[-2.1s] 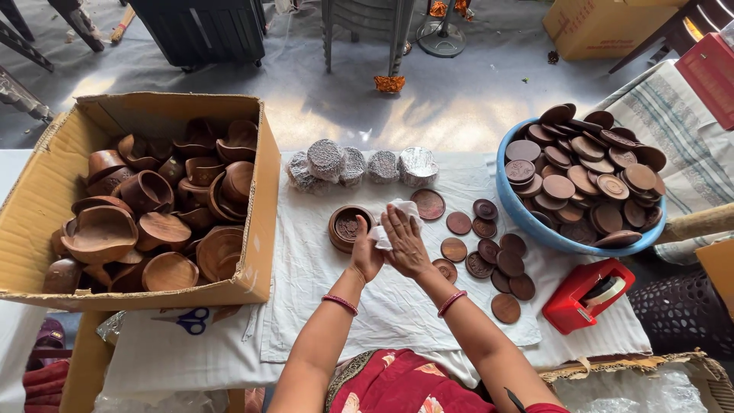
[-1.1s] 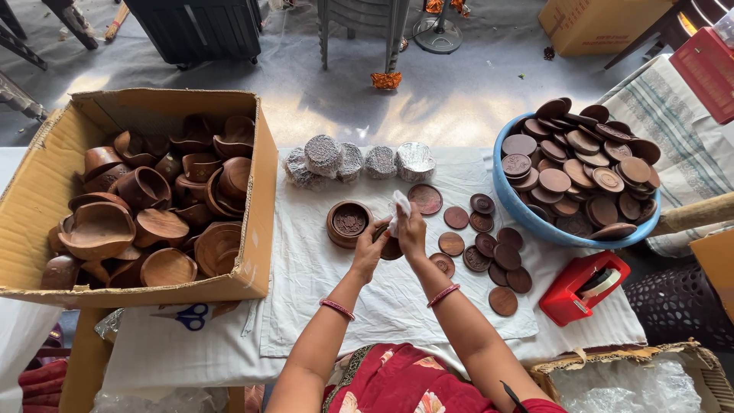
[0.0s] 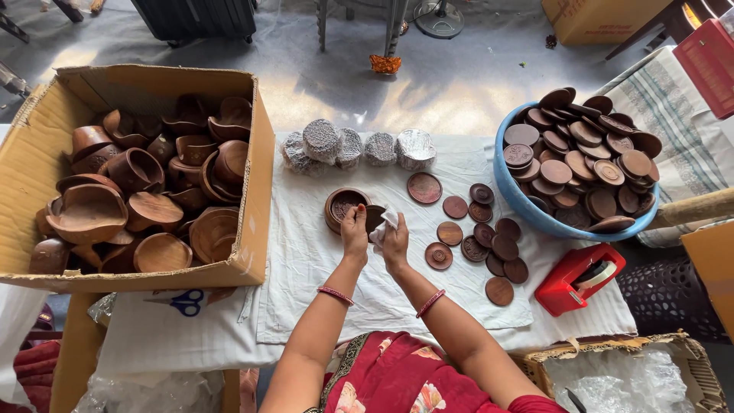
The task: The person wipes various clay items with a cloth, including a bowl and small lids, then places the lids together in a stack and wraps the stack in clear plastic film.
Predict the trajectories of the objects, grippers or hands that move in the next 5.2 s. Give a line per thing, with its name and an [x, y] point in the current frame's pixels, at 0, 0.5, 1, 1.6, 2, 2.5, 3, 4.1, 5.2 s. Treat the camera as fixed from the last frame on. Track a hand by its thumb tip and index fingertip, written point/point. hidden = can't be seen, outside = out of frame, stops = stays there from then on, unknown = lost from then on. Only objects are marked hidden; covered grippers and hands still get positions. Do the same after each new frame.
white wiping cloth: [383, 227] [381, 231] [397, 216] [395, 251] [513, 172] [522, 140] [530, 130] [384, 239] [384, 230]
round wooden coaster with plain recess: [373, 218] [370, 218] [361, 211] [352, 204] [347, 210] stops
dark carved wooden coaster: [521, 135] [521, 135] [521, 135] [521, 135] [521, 135] [521, 135] hidden [369, 224] [388, 248]
left hand: [365, 206]/[372, 214] [364, 204]/[372, 212] [387, 220]/[386, 207] [371, 213]/[358, 189] [372, 215]/[359, 191] [371, 217]/[360, 193] [373, 219]/[362, 196] [360, 211]/[387, 210] [383, 231]/[405, 231]
right hand: [388, 218]/[384, 216] [382, 223]/[380, 222] [402, 216]/[391, 203] [403, 229]/[388, 231] [505, 162]/[508, 155] [535, 139]/[536, 134] [532, 137]/[539, 124] [375, 261]/[371, 226] [384, 240]/[383, 220]

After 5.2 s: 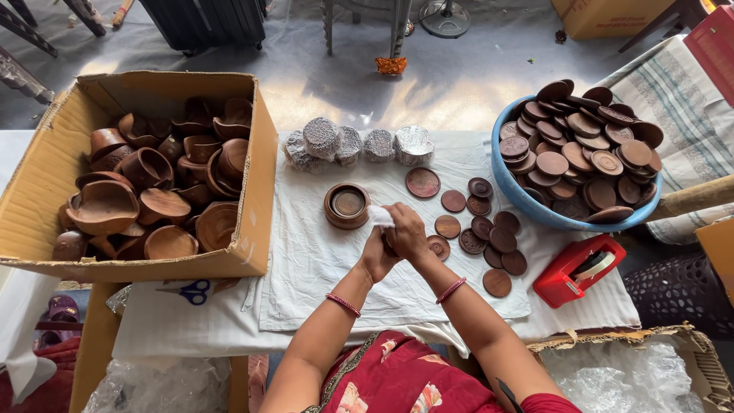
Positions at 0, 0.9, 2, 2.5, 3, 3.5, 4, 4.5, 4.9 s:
white wiping cloth: [381, 217] [390, 221] [383, 224] [378, 228] [389, 224] [396, 222] [392, 225] [389, 224] [388, 233]
dark carved wooden coaster: [389, 239] [382, 203] [379, 205] [371, 209] [377, 208] [381, 210] [375, 224] [375, 221] [371, 215]
left hand: [380, 218]/[402, 218] [378, 207]/[378, 201] [375, 193]/[370, 194] [372, 199]/[366, 203] [379, 196]/[371, 200] [389, 204]/[377, 206] [390, 209]/[372, 214] [387, 212]/[368, 213] [378, 206]/[369, 190]
right hand: [380, 226]/[379, 207] [398, 196]/[395, 197] [384, 200]/[380, 194] [377, 210]/[373, 197] [384, 209]/[381, 199] [386, 215]/[386, 210] [379, 220]/[382, 215] [385, 221]/[386, 211] [389, 217]/[387, 208]

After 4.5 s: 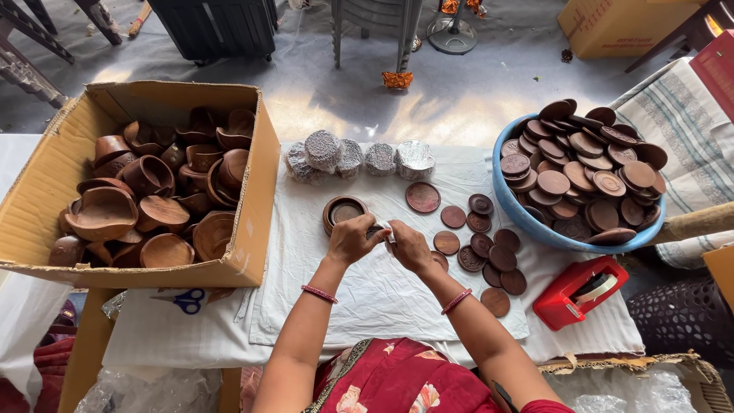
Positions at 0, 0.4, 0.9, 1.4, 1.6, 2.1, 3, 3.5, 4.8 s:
white wiping cloth: [390, 237] [388, 247] [386, 248] [379, 250] [384, 233] [387, 236] [377, 225] [377, 222] [384, 217]
dark carved wooden coaster: [376, 234] [373, 228] [374, 220] [378, 217] [376, 237] [376, 236] hidden hidden [369, 225]
left hand: [388, 226]/[369, 226] [379, 219]/[371, 203] [382, 215]/[364, 188] [376, 211]/[364, 192] [376, 229]/[379, 214] [378, 234]/[381, 212] [346, 213]/[369, 205] [352, 214]/[379, 207] [347, 208]/[379, 204]
right hand: [386, 235]/[387, 225] [390, 231]/[388, 222] [391, 224]/[387, 217] [389, 222]/[381, 220] [388, 236]/[392, 229] [390, 240]/[393, 228] [362, 240]/[370, 212] [368, 241]/[366, 228] [386, 219]/[388, 205]

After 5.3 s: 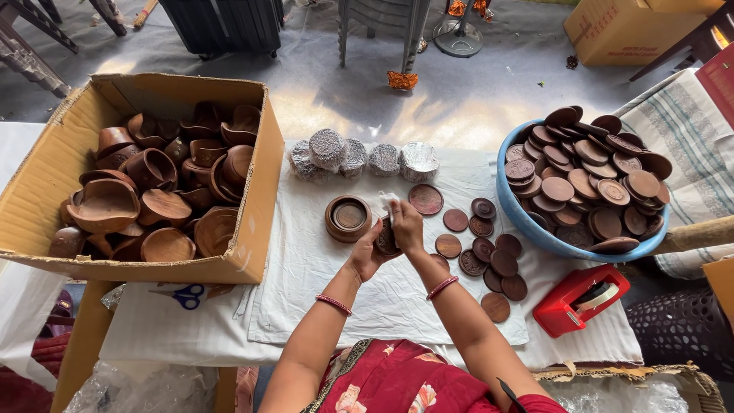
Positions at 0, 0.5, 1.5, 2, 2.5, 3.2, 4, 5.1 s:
white wiping cloth: [387, 204] [369, 228] [382, 213] [391, 201] [386, 213] [363, 227] [388, 210] [375, 228]
dark carved wooden coaster: [385, 236] [385, 238] [385, 242] [387, 241] [380, 244] [383, 242] [385, 240] [388, 251]
left hand: [374, 218]/[396, 219] [353, 216]/[379, 210] [370, 226]/[391, 223] [370, 226]/[394, 223] [368, 228]/[388, 224] [363, 225]/[387, 217] [371, 225]/[392, 219] [368, 223]/[372, 215]
right hand: [391, 201]/[389, 203] [368, 239]/[367, 224] [383, 216]/[383, 211] [385, 204]/[391, 208] [381, 214]/[383, 207] [360, 241]/[367, 217] [391, 210]/[392, 203] [376, 240]/[375, 216]

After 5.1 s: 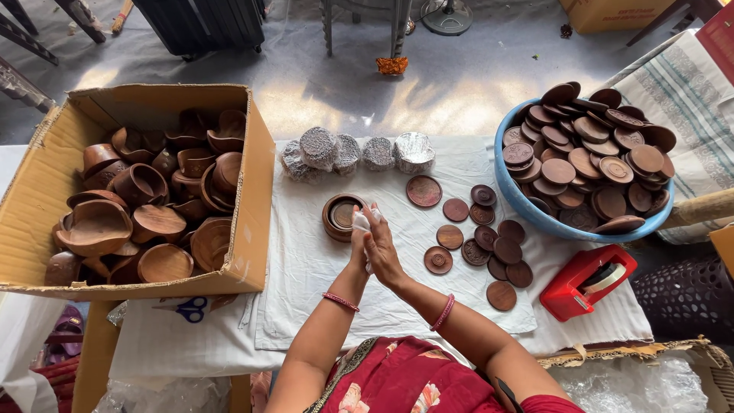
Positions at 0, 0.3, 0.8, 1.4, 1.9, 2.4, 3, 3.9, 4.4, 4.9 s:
white wiping cloth: [365, 223] [376, 206] [411, 232] [554, 164] [559, 152] [630, 190] [595, 209] [389, 258] [395, 259] [399, 259]
dark carved wooden coaster: [382, 242] [383, 245] [351, 210] stops
left hand: [360, 215]/[364, 206] [374, 224]/[388, 219] [369, 212]/[342, 185] [369, 225]/[352, 197] [369, 225]/[352, 196] [371, 225]/[353, 196] [369, 230]/[352, 201] [361, 236]/[389, 239] [381, 243]/[389, 239] [379, 241]/[390, 239]
right hand: [367, 235]/[364, 210] [380, 203]/[379, 210] [410, 221]/[412, 207] [549, 166]/[555, 157] [547, 156]/[546, 145] [619, 195]/[633, 162] [593, 204]/[606, 196] [393, 276]/[383, 257] [398, 277]/[386, 258] [408, 277]/[392, 259]

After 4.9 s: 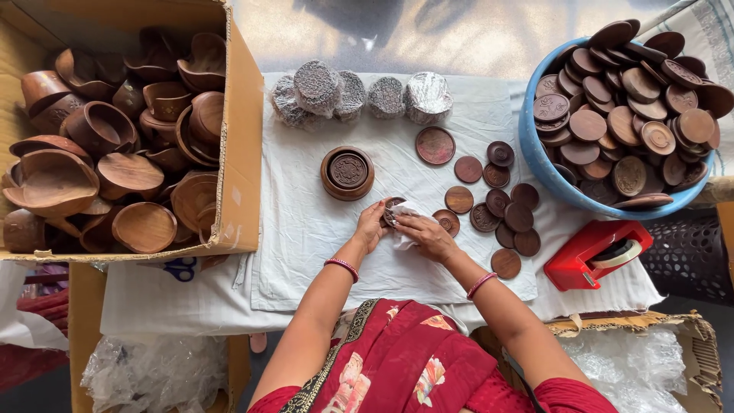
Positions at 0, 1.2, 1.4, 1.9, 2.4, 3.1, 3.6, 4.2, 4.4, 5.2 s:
white wiping cloth: [404, 224] [429, 225] [400, 229] [430, 194] [413, 201] [395, 220] [399, 216] [390, 213] [386, 214] [399, 213]
dark carved wooden coaster: [395, 212] [396, 221] [395, 219] [396, 220] [397, 222] [391, 218] [395, 224] hidden hidden [386, 194]
left hand: [381, 201]/[393, 198] [387, 203]/[394, 198] [386, 203]/[393, 198] [388, 204]/[393, 196] [388, 205]/[394, 196] [386, 204]/[394, 197] [389, 200]/[400, 199] [368, 178]/[378, 171] [360, 180]/[395, 176] [373, 180]/[379, 177]
right hand: [411, 243]/[396, 224] [425, 221]/[424, 221] [399, 232]/[409, 215] [429, 195]/[433, 185] [418, 205]/[415, 192] [401, 225]/[393, 211] [409, 221]/[399, 207] [401, 218]/[394, 201] [386, 220]/[382, 199] [391, 201]/[387, 198]

